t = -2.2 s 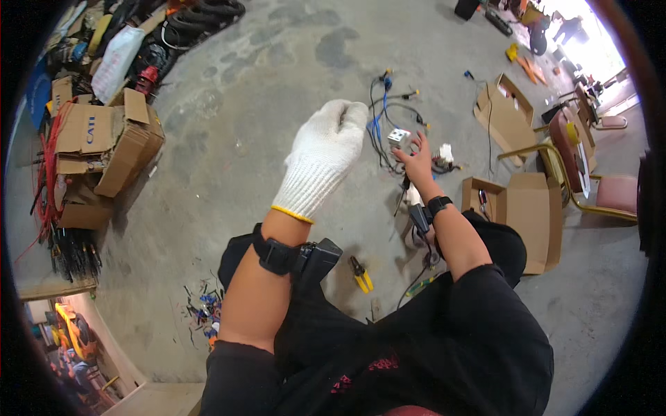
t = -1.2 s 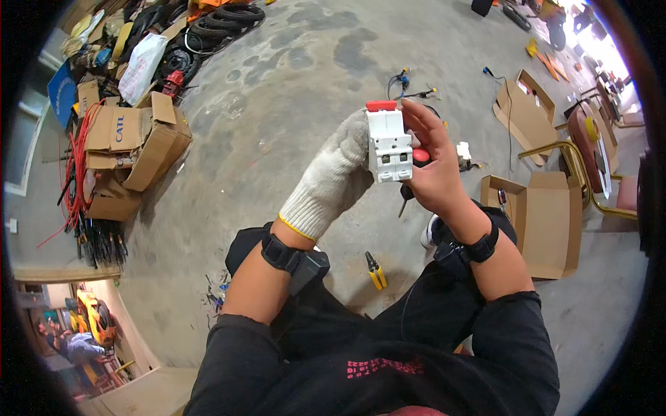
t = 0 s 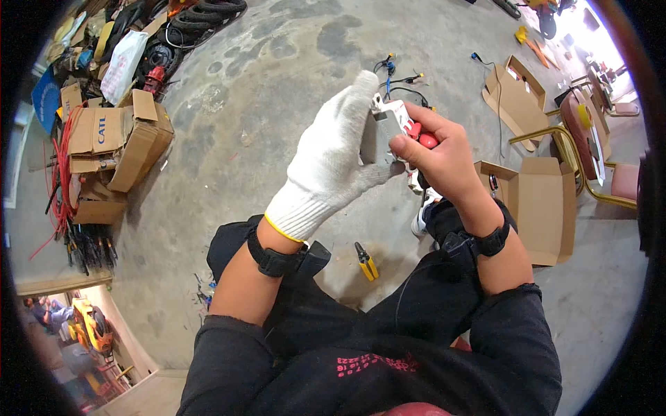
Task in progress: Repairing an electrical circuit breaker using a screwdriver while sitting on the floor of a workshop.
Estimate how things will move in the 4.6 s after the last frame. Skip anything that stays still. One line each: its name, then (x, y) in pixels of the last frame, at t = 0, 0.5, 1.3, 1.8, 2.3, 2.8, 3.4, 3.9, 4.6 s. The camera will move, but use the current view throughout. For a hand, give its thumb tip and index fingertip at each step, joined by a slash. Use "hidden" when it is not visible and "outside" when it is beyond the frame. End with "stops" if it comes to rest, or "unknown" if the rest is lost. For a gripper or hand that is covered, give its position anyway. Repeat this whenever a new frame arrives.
white circuit breaker with red switch: (388, 131) (378, 117) (412, 107) hidden hidden hidden hidden hidden hidden
screwdriver with black and red handle: (426, 156) (436, 147) (451, 135) (446, 177) (453, 182) (453, 179) (449, 179) (447, 178) (443, 175)
left hand: (391, 164)/(373, 79) (385, 143)/(379, 103) (361, 179)/(365, 117) (462, 279)/(471, 243) (470, 291)/(482, 259) (466, 300)/(480, 268) (458, 310)/(474, 280) (456, 315)/(473, 285) (474, 303)/(467, 256)
right hand: (392, 140)/(393, 109) (390, 155)/(400, 102) (418, 121)/(432, 94) (423, 103)/(427, 91) (446, 102)/(445, 104) (444, 99)/(446, 104) (441, 101)/(440, 102) unknown

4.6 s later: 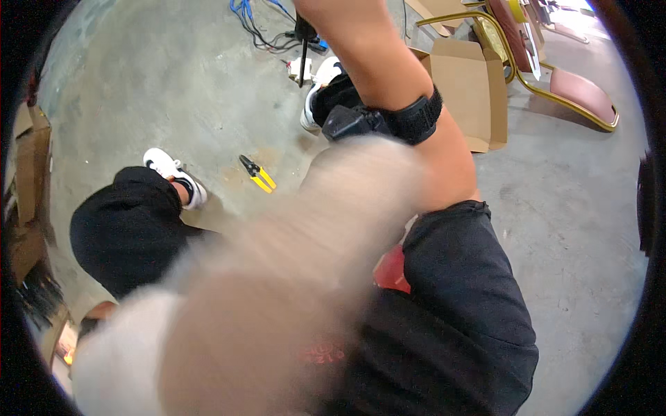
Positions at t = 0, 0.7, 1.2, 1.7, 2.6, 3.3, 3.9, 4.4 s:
white circuit breaker with red switch: hidden outside (170, 23) (172, 31) (178, 39) (177, 33) (147, 34) (109, 37)
screwdriver with black and red handle: (306, 36) (245, 9) outside outside outside outside outside outside
left hand: (371, 248)/(346, 147) outside (131, 8)/outside (126, 19)/(163, 6) (133, 24)/(158, 15) (134, 19)/(156, 11) (104, 29)/(129, 14) (67, 44)/(90, 16)
right hand: outside (193, 21)/outside outside outside outside outside outside outside

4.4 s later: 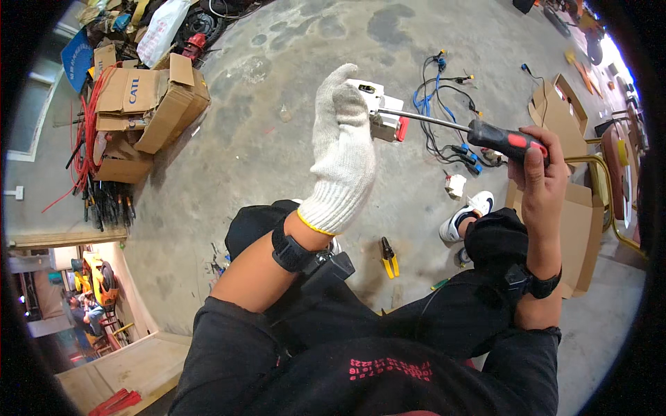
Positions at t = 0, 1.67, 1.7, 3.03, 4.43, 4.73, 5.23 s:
white circuit breaker with red switch: (379, 111) (377, 124) (377, 124) (381, 167) (390, 176) (389, 172) (384, 164)
screwdriver with black and red handle: (477, 132) (486, 141) (486, 140) (494, 155) (509, 174) (491, 143) (471, 132)
left hand: (344, 85)/(354, 68) (386, 130)/(363, 85) (386, 130)/(362, 85) (372, 125)/(389, 155) (382, 130)/(399, 157) (382, 131)/(396, 160) (370, 124)/(387, 152)
right hand: (533, 150)/(521, 135) (554, 145)/(526, 115) (549, 141)/(523, 118) (538, 199)/(565, 133) (548, 220)/(588, 170) (558, 175)/(575, 125) (533, 129)/(530, 103)

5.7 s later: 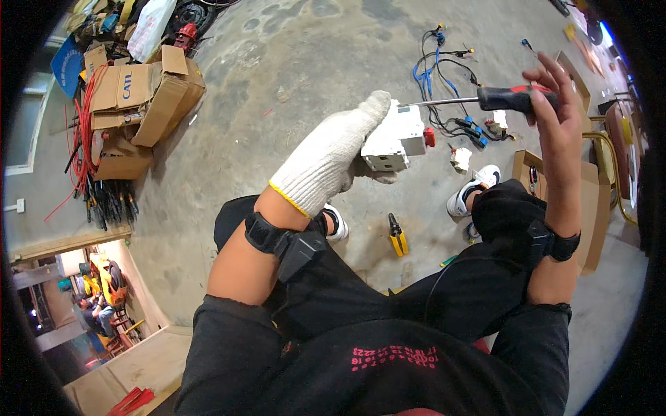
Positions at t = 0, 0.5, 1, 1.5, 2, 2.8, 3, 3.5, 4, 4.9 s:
white circuit breaker with red switch: (398, 138) (393, 143) (380, 135) (376, 127) (374, 116) (371, 123) (368, 123) (372, 126) (378, 132) (379, 137)
screwdriver with black and red handle: (487, 99) (484, 96) (483, 102) (477, 115) (475, 111) (469, 106) (465, 106) (470, 113) (477, 118) (487, 124)
left hand: (380, 91)/(400, 121) (380, 103)/(392, 132) (369, 92)/(388, 103) (352, 81)/(371, 85) (343, 72)/(361, 72) (340, 77)/(358, 79) (338, 79)/(355, 79) (341, 82)/(357, 82) (352, 83)/(370, 86) (359, 88)/(383, 98)
right hand: (537, 83)/(530, 60) (540, 83)/(527, 58) (559, 116)/(549, 68) (560, 146)/(542, 85) (535, 120)/(537, 81) (535, 123)/(542, 70) (536, 130)/(537, 79) (528, 124)/(533, 82) (536, 129)/(548, 81) (544, 158)/(567, 92)

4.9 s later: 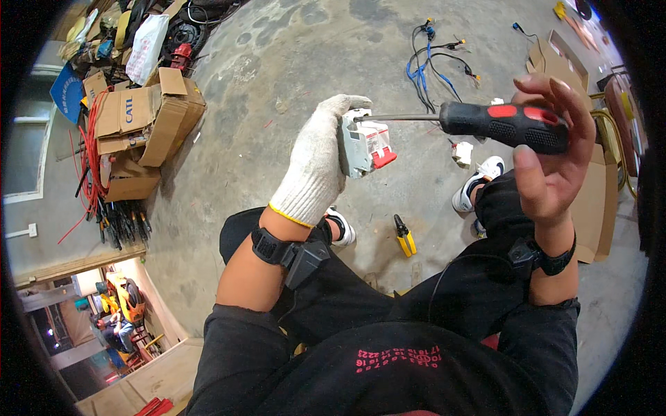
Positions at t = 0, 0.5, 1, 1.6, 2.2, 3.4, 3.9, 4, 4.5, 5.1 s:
white circuit breaker with red switch: (365, 144) (366, 144) (363, 144) (353, 137) (365, 141) (363, 141) (364, 142) stops
screwdriver with black and red handle: (463, 120) (461, 123) (459, 121) (443, 109) (454, 114) (451, 117) (452, 121) (453, 123) (449, 117) (453, 115)
left hand: (340, 97)/(366, 103) (341, 99)/(365, 105) (338, 101)/(359, 106) (327, 97)/(345, 105) (336, 99)/(353, 105) (336, 102)/(353, 108) (337, 103)/(354, 109) stops
right hand: (528, 149)/(549, 71) (522, 154)/(542, 71) (526, 142)/(529, 67) (499, 112)/(495, 75) (518, 109)/(524, 62) (502, 135)/(520, 63) (503, 138)/(527, 58) (505, 138)/(525, 59) (496, 133)/(514, 64) (508, 117)/(510, 69)

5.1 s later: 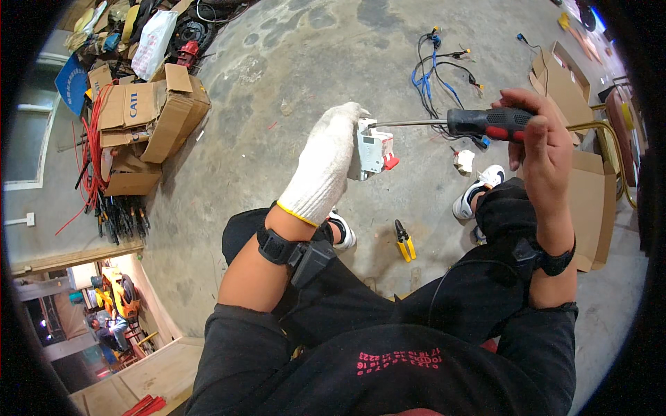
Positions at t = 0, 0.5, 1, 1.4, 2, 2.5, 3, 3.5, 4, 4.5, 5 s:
white circuit breaker with red switch: (374, 150) (374, 159) (375, 165) (373, 166) (376, 175) (379, 167) (403, 181) (411, 188) (413, 183) (397, 163) (376, 154)
screwdriver with black and red handle: (461, 123) (467, 141) (494, 138) (514, 141) (520, 172) (521, 154) (524, 136) (518, 147) (511, 162) (484, 134) (456, 156)
left hand: (351, 110)/(366, 116) (358, 112)/(375, 127) (372, 122)/(388, 145) (379, 116)/(405, 141) (359, 83)/(412, 136) (364, 93)/(404, 134) (393, 122)/(416, 155) (398, 128)/(424, 163) (394, 125)/(419, 161) (375, 115)/(390, 129) (358, 111)/(369, 119)
right hand: (513, 126)/(516, 80) (514, 166)/(546, 113) (558, 169)/(585, 116) (586, 122)/(572, 90) (566, 110)/(551, 98) (586, 105)/(566, 101) (606, 116)/(581, 100) (607, 130)/(586, 109) (612, 215)/(599, 155) (553, 149)/(548, 85) (516, 196)/(509, 156)

